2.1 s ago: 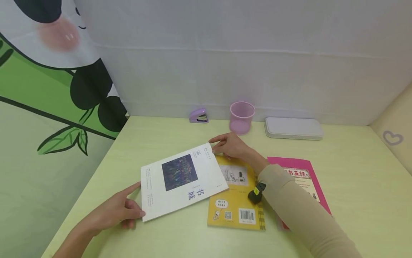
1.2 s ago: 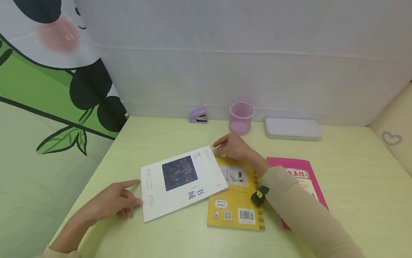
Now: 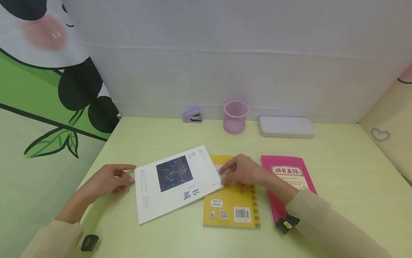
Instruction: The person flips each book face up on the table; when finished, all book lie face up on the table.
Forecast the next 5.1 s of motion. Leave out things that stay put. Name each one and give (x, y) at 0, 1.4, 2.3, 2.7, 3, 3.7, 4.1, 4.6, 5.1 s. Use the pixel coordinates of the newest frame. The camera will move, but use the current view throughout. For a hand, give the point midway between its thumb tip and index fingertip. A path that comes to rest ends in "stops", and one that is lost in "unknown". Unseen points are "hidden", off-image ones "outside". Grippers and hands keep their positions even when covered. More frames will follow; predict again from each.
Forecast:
white book with pale green back cover: (178, 182) (176, 181) (171, 180) (169, 180) (169, 179) (168, 178) (168, 175) (168, 173) (169, 169)
left hand: (129, 174) (127, 177) (121, 187) (120, 192) (120, 194) (120, 196) (122, 195) (129, 187) (133, 184)
right hand: (214, 178) (212, 175) (208, 163) (206, 158) (205, 155) (197, 157) (194, 156) (194, 152) (195, 149)

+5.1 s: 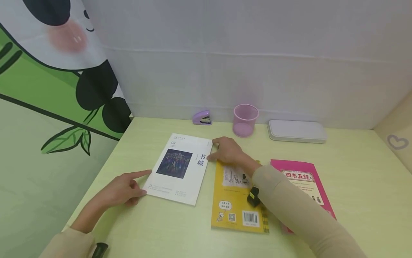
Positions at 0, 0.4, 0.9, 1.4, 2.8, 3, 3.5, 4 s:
left hand: (143, 182) (145, 181) (146, 182) (146, 182) (146, 181) (146, 181) (145, 179) (166, 179)
right hand: (204, 149) (204, 148) (203, 147) (203, 146) (203, 147) (203, 147) (207, 142) (232, 131)

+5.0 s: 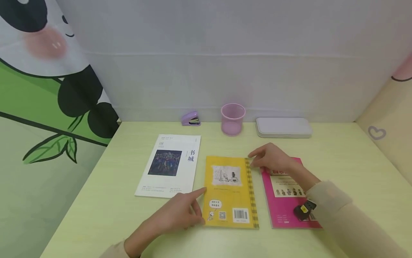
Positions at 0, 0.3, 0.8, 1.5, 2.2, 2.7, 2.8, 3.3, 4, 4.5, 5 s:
yellow book: (229, 191) (229, 191) (229, 191) (229, 189) (229, 190) (228, 191) (228, 191) (226, 191) (224, 188) (226, 177) (223, 168)
left hand: (200, 205) (201, 207) (200, 206) (201, 207) (199, 207) (199, 209) (199, 209) (201, 210) (198, 211) (193, 205) (189, 198)
right hand: (243, 161) (242, 161) (242, 162) (243, 158) (243, 156) (244, 157) (245, 157) (245, 157) (245, 155) (248, 147) (248, 141)

